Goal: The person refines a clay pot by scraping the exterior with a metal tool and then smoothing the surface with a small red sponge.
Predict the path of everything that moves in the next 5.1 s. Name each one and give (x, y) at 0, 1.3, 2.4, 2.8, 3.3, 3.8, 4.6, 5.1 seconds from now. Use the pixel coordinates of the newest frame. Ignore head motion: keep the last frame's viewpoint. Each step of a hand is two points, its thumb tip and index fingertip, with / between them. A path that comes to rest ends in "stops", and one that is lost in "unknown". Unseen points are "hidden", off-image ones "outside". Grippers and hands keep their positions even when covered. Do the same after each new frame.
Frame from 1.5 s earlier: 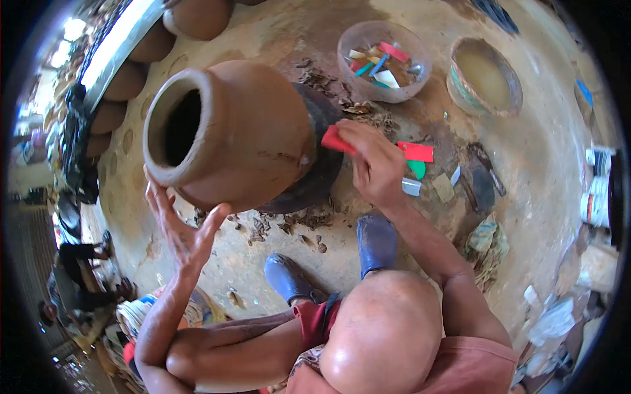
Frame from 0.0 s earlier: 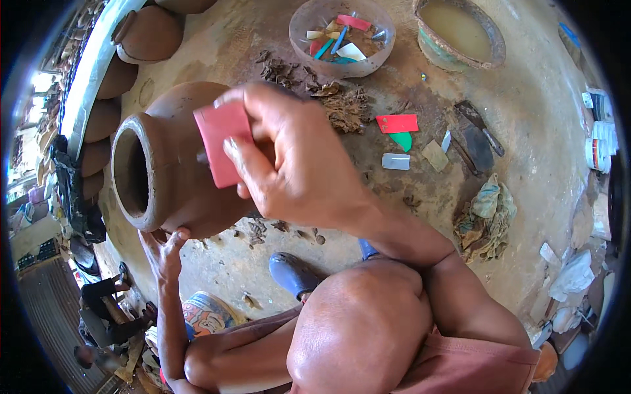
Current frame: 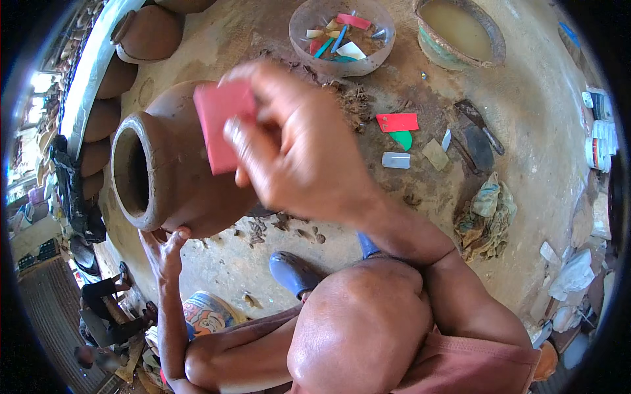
brown clay pot: (182, 163) (195, 160) (191, 160) (189, 163) (192, 158) (196, 156) (190, 163) (109, 239)
red plastic scraper: (226, 124) (298, 135) (209, 144) (197, 151) (275, 25) (232, 122) outside (60, 241)
left hand: (183, 230)/(148, 201) (177, 236)/(148, 204) (199, 225)/(162, 187) (204, 225)/(157, 181) (203, 225)/(149, 171) (218, 210)/(144, 172) (202, 222)/(138, 166) (66, 244)/(49, 214)
right hand: (248, 118)/(239, 94) (308, 143)/(296, 133) (207, 145)/(204, 132) (195, 148)/(194, 147) (274, 20)/(273, 12) (227, 114)/(232, 103) outside (49, 237)/(47, 229)

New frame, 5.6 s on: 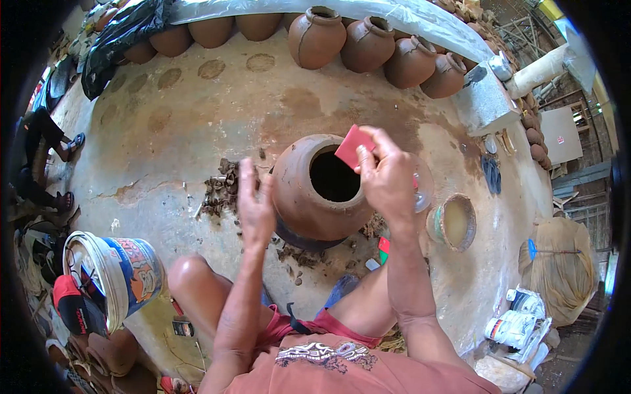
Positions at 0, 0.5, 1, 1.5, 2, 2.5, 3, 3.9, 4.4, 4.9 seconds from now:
brown clay pot: (322, 187) (309, 180) (313, 176) (319, 174) (324, 171) (330, 169) (336, 163) (341, 167) (351, 171) (354, 175)
red plastic scraper: (354, 147) (333, 150) (321, 157) (315, 158) (317, 158) (321, 164) (310, 210) (331, 150) (325, 157) (321, 168)
left hand: (264, 175)/(244, 159) (310, 195)/(282, 170) (307, 189)/(289, 164) (294, 162)/(296, 146) (314, 135)/(315, 126) (345, 132)/(343, 113) (280, 118)/(274, 109) (316, 179)/(301, 156) (309, 157)/(311, 142) (327, 147)/(333, 136)
right hand: (363, 145)/(363, 133) (337, 153)/(338, 145) (336, 160)/(324, 148) (323, 164)/(314, 154) (326, 160)/(318, 154) (335, 166)/(325, 161) (335, 202)/(330, 196) (336, 167)/(335, 152) (333, 172)/(326, 158) (335, 176)/(323, 167)

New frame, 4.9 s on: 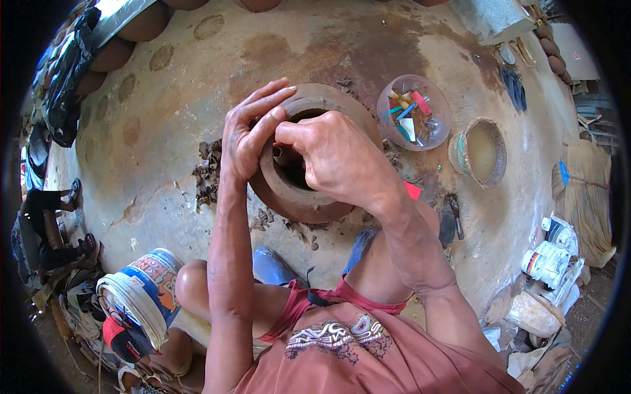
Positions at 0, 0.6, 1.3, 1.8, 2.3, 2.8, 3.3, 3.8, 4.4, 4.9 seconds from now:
brown clay pot: (314, 153) (300, 159) (291, 162) (296, 161) (300, 163) (294, 167) (283, 171) (273, 173) (272, 171) (284, 165)
red plastic scraper: (278, 144) (322, 201) (295, 128) (274, 145) (269, 158) (263, 170) (301, 141) (291, 122) (269, 138) (260, 149)
left hand: (281, 112)/(291, 90) (272, 88)/(273, 67) (276, 179)/(255, 149) (262, 168)/(255, 138) (258, 136)/(270, 110) (270, 116)/(285, 97) (227, 102)/(236, 84) (248, 162)/(243, 134) (246, 156)/(249, 129) (243, 131)/(259, 110)
right hand: (300, 149)/(282, 142) (343, 189)/(325, 190) (303, 143)/(300, 130) (288, 159)/(286, 149) (292, 163)/(276, 157) (293, 172)/(276, 169) (324, 140)/(313, 135) (295, 129)/(300, 126) (285, 150)/(275, 134) (281, 153)/(267, 147)

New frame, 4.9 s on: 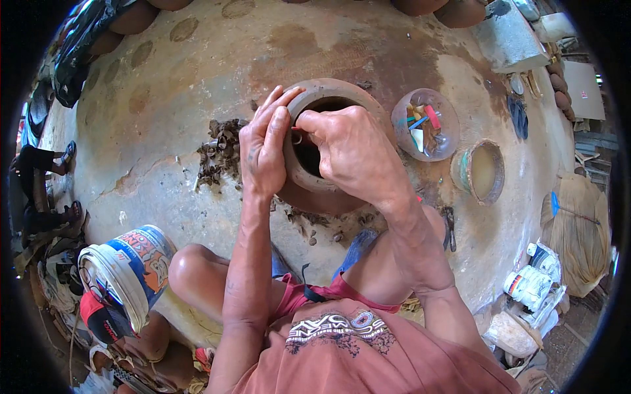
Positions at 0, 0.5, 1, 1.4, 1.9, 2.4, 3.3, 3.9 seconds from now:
brown clay pot: (327, 147) (326, 144) (324, 141) (319, 144) (303, 147) (313, 143) (323, 141) (328, 140)
red plastic scraper: (298, 129) (295, 129) (364, 173) (339, 107) (318, 101) (305, 110) (302, 122) (347, 158)
left hand: (284, 107)/(299, 92) (308, 81)/(322, 71) (309, 63)/(323, 62) (274, 104)/(275, 86) (288, 127)/(285, 103) (285, 119)/(289, 97) (299, 86)/(311, 74) (326, 61)/(330, 50)
right hand: (318, 136)/(304, 129) (320, 136)/(301, 129) (377, 171)/(367, 169) (344, 102)/(344, 97) (326, 105)/(323, 97) (315, 117)/(307, 105) (318, 128)/(306, 118) (364, 153)/(350, 152)

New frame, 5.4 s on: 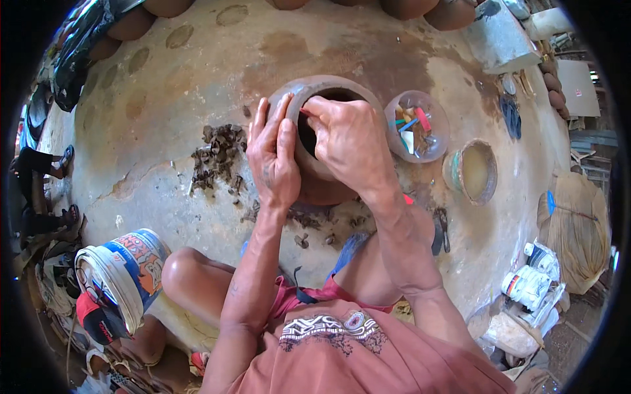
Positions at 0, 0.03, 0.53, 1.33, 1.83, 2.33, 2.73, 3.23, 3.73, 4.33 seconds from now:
brown clay pot: (323, 141) (324, 143) (334, 147) (326, 150) (325, 149) (328, 148) (334, 152) (334, 154) (318, 154) (307, 156)
red plastic scraper: (305, 112) (305, 115) (303, 131) (347, 171) (317, 121) (301, 133) (293, 144) (288, 160) (349, 139) (301, 126)
left hand: (289, 124)/(288, 100) (288, 122)/(289, 99) (297, 99)/(309, 88) (300, 80)/(298, 57) (285, 154)/(270, 127) (288, 152)/(281, 123) (277, 134)/(286, 112) (285, 109)/(298, 94) (252, 103)/(259, 85) (274, 156)/(271, 128)
right hand: (316, 121)/(309, 112) (316, 120)/(307, 112) (318, 136)/(306, 128) (359, 166)/(345, 163) (325, 128)/(326, 122) (313, 148)/(311, 136) (308, 151)/(302, 143) (313, 164)/(306, 160) (359, 138)/(351, 134) (305, 134)/(304, 127)

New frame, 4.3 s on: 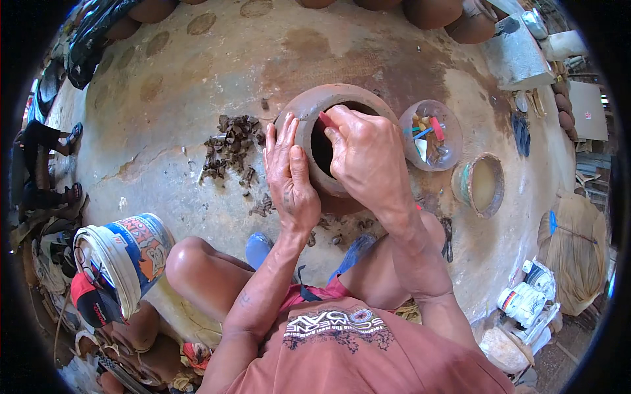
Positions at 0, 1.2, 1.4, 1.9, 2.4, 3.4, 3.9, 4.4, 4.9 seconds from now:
brown clay pot: (332, 150) (339, 146) (333, 144) (338, 144) (341, 144) (327, 145) (315, 147) (313, 147) (309, 145)
red plastic scraper: (326, 120) (304, 151) (339, 168) (453, 114) (453, 98) (372, 113) (356, 99) (339, 111) (347, 103)
left hand: (296, 147)/(295, 120) (298, 91)/(312, 81) (301, 83)/(311, 75) (279, 120)/(279, 98) (293, 135)/(288, 109) (253, 124)/(235, 103) (317, 140)/(301, 108) stops
right hand: (330, 129)/(329, 122) (328, 155)/(324, 151) (354, 162)/(346, 158) (451, 115)/(455, 116) (452, 94)/(457, 91) (380, 109)/(382, 108) (351, 100)/(354, 110) (337, 106)/(343, 111) (342, 101)/(348, 103)

